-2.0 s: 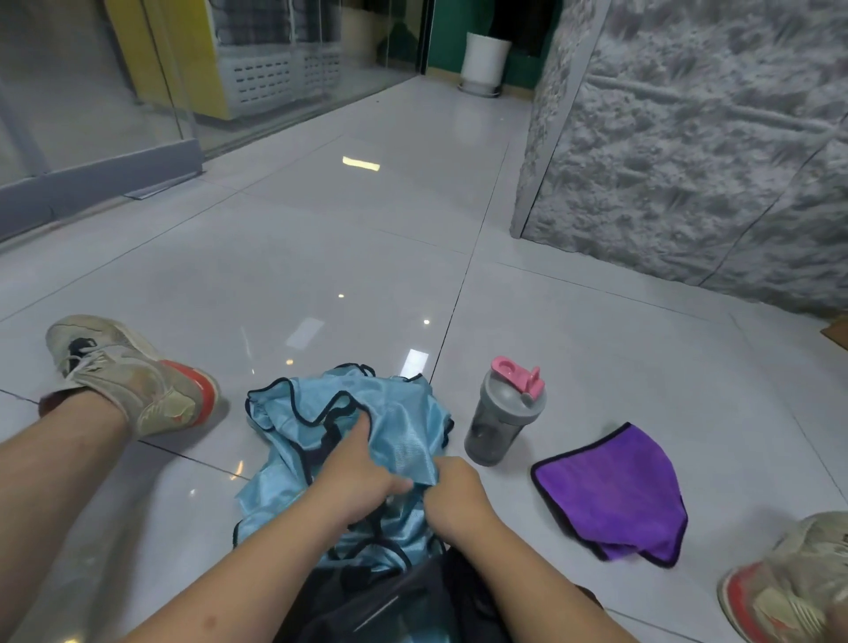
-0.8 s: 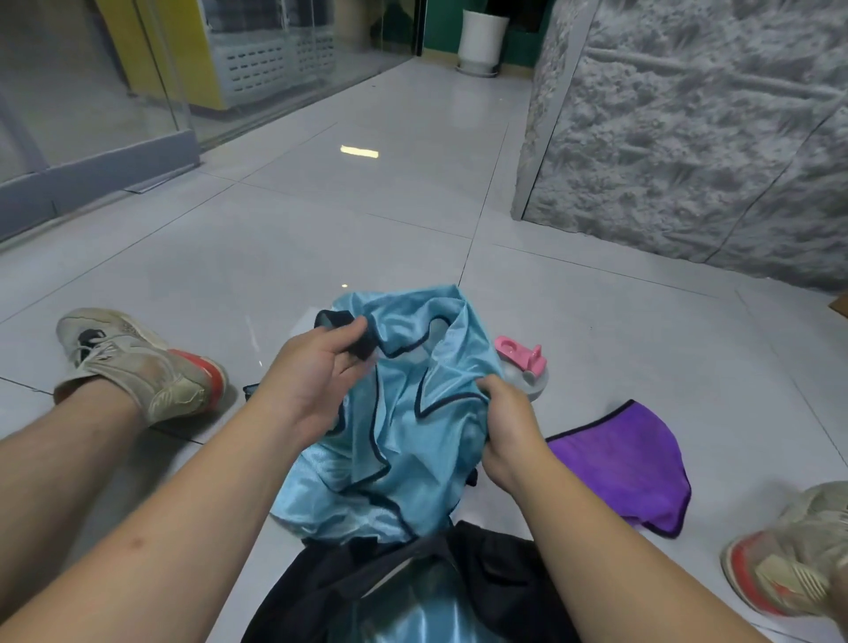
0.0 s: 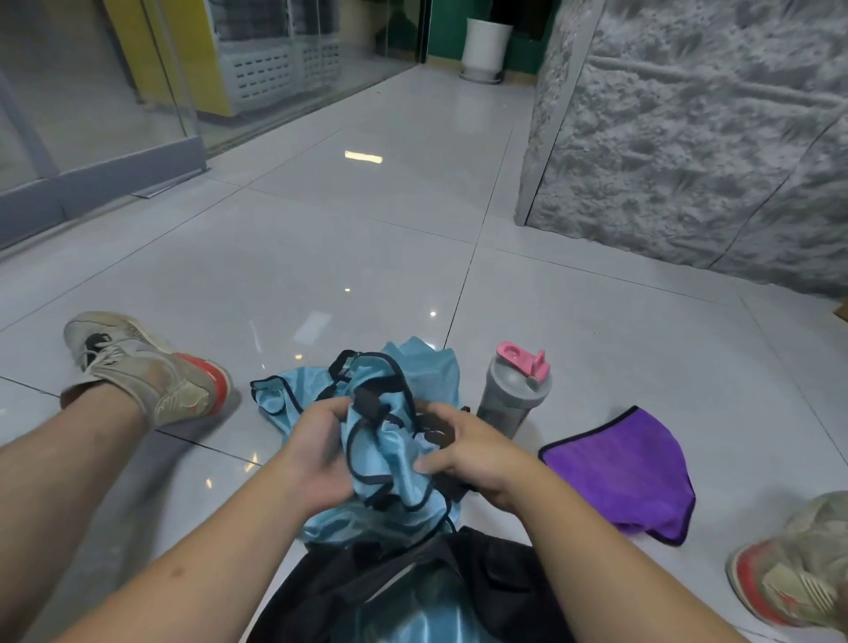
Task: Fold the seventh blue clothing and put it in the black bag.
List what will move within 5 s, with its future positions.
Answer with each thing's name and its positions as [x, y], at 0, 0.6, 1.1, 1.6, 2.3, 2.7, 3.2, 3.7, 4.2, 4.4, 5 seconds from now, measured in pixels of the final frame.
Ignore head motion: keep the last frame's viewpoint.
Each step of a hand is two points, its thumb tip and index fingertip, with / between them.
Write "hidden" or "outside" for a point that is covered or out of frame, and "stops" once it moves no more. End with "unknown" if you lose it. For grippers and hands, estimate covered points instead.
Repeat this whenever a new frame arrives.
light blue satin vest with black trim: [395, 444] [363, 442] [377, 410] [386, 404] [420, 478] [399, 469] [387, 435] [380, 460] [374, 461] [374, 460] [418, 454]
right hand: [412, 476]/[405, 412] [405, 469]/[393, 441] [459, 397]/[458, 386] [480, 349]/[470, 370] [439, 429]/[437, 408] [403, 506]/[422, 431] [389, 488]/[413, 404] [479, 506]/[477, 510] [423, 438]/[425, 415] [431, 429]/[426, 418] [504, 357]/[491, 345]

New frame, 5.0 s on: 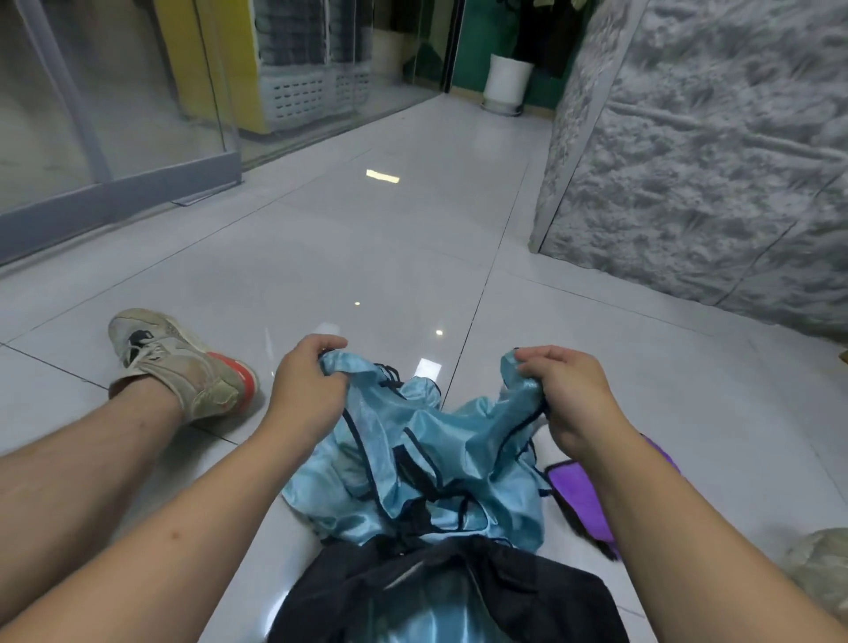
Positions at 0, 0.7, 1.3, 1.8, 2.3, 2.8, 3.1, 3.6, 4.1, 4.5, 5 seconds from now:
light blue satin vest with black trim: [437, 457] [452, 461] [470, 466] [474, 411] [466, 408] [437, 421] [436, 427] [443, 451] [468, 468] [474, 481] [475, 458]
left hand: [340, 369]/[349, 347] [352, 329]/[357, 332] [341, 283]/[350, 280] [460, 212]/[467, 209] [459, 203]/[480, 195] [439, 188]/[440, 177] [452, 185]/[451, 173] [443, 229]/[458, 228] [414, 257]/[429, 254] [474, 368]/[498, 359] [469, 351]/[465, 365]
right hand: [520, 373]/[509, 362] [553, 413]/[552, 373] [589, 405]/[582, 391] [480, 367]/[466, 335] [490, 293]/[446, 354] [526, 472]/[518, 459] [516, 508]/[512, 512] [495, 405]/[501, 407] [555, 390]/[557, 387] [542, 370]/[534, 360] [541, 354]/[541, 391]

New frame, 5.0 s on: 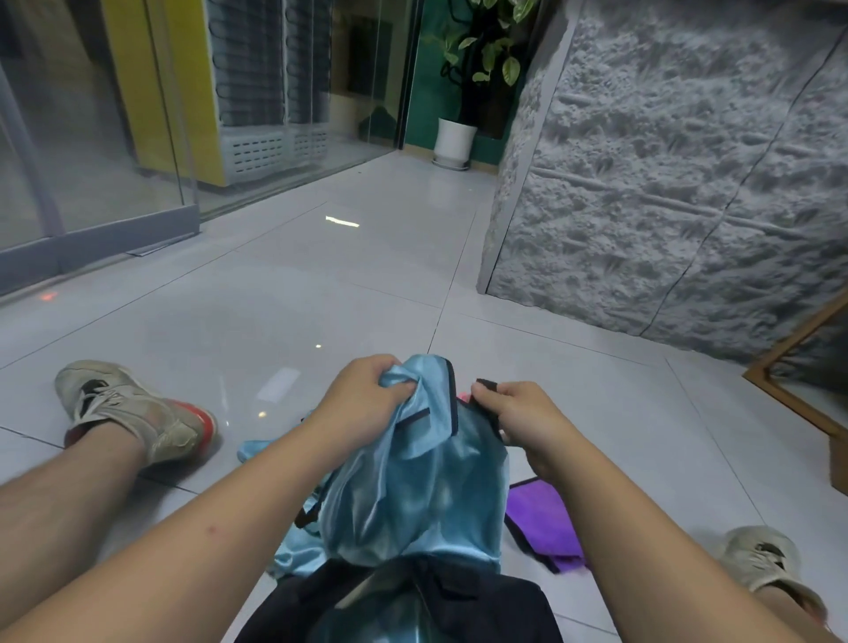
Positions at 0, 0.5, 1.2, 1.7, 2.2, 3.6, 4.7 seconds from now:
light blue satin vest with black trim: [417, 477] [416, 470] [433, 437] [460, 375] [432, 429] [467, 414] [442, 363]
left hand: [408, 382]/[406, 394] [425, 356]/[424, 368] [361, 264]/[357, 294] [363, 154]/[363, 198] [378, 278]/[390, 264] [441, 397]/[423, 374] [387, 300]/[397, 291]
right hand: [471, 382]/[473, 415] [434, 354]/[428, 382] [544, 273]/[532, 269] [603, 207]/[603, 184] [489, 302]/[490, 291] [514, 305]/[506, 280] [537, 295]/[543, 221]

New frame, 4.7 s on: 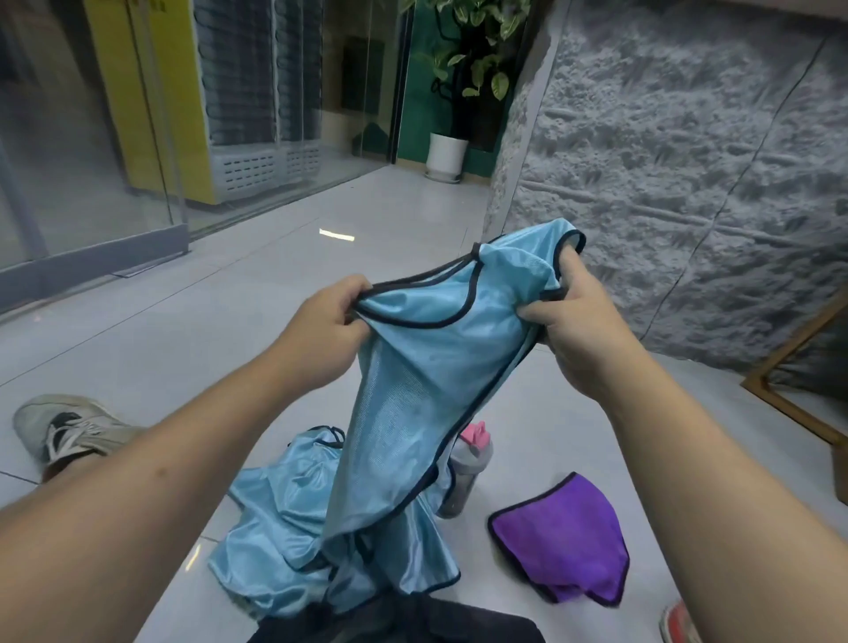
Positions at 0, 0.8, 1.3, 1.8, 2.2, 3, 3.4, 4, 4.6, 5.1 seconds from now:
light blue satin vest with black trim: [424, 391] [446, 363] [427, 343] [415, 385] [417, 396] [448, 414] [447, 438] [436, 424] [425, 412] [427, 416]
left hand: [365, 326]/[376, 317] [409, 289]/[422, 288] [432, 263]/[440, 253] [410, 243]/[440, 270] [405, 219]/[434, 257] [360, 232]/[414, 280] [414, 327]/[433, 348] [383, 295]/[419, 325] [391, 318]/[408, 326] [379, 320]/[398, 324]
right hand: [521, 317]/[526, 241] [582, 177]/[559, 173] [578, 166]/[556, 165] [522, 221]/[488, 239] [530, 313]/[448, 343] [480, 339]/[469, 341] [504, 332]/[470, 347] [494, 344]/[471, 346] [482, 356]/[464, 349] [498, 347]/[475, 345]

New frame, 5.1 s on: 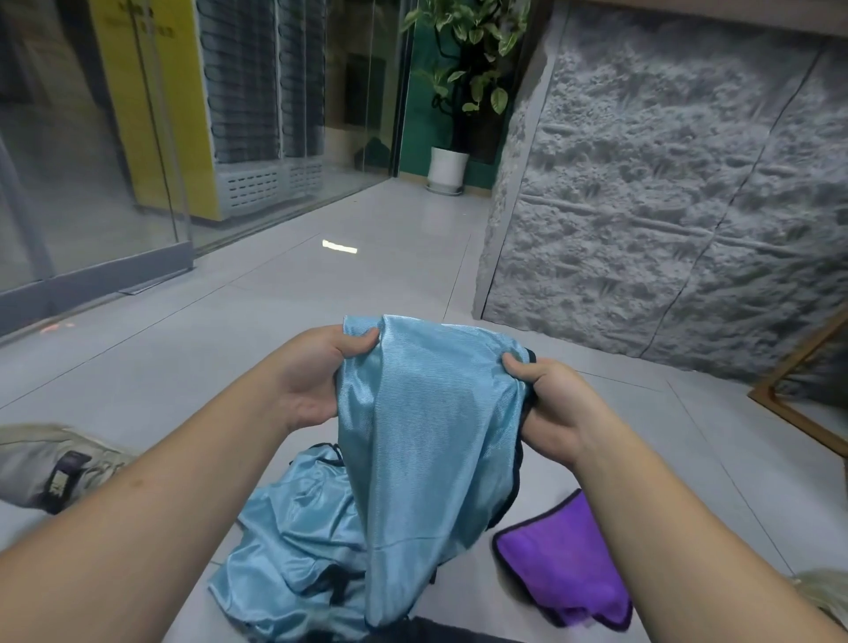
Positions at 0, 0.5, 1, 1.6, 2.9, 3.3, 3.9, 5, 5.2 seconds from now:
light blue satin vest with black trim: [428, 437] [419, 442] [416, 439] [430, 442] [421, 469] [442, 467] [431, 452] [414, 475] [411, 503]
left hand: [379, 341]/[398, 345] [391, 368]/[396, 368] [398, 350]/[375, 341] [409, 368]/[417, 328] [374, 388]/[395, 395] [393, 469]/[392, 440] [376, 412]/[354, 399] [383, 466]/[394, 450] [374, 493]/[385, 473]
right hand: [498, 367]/[476, 364] [474, 393]/[470, 381] [485, 414]/[464, 373] [499, 344]/[488, 337] [461, 444]/[441, 385] [468, 436]/[457, 386] [463, 419]/[461, 409] [450, 470]/[437, 466] [456, 496]/[446, 486]

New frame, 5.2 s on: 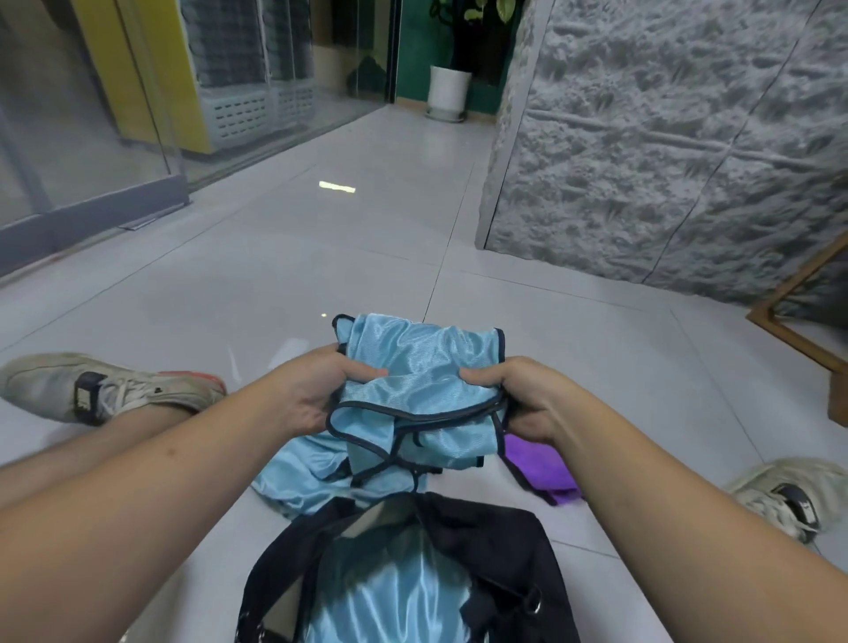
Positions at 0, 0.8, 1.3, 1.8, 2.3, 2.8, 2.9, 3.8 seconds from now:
light blue satin vest with black trim: [419, 391] [404, 564] [396, 610] [389, 605] [392, 633] [394, 612] [394, 614] [402, 613]
left hand: [385, 382]/[394, 368] [362, 576]/[377, 562] [361, 615]/[368, 595] [357, 564]/[341, 570] [385, 570]/[392, 525] [335, 619]/[387, 533] [344, 635]/[385, 533] [383, 574]/[405, 558]
right hand: [459, 384]/[451, 379] [475, 595]/[456, 575] [473, 642]/[439, 608] [450, 563]/[460, 553] [398, 591]/[405, 547] outside/[403, 537] outside/[404, 538] [394, 590]/[399, 559]

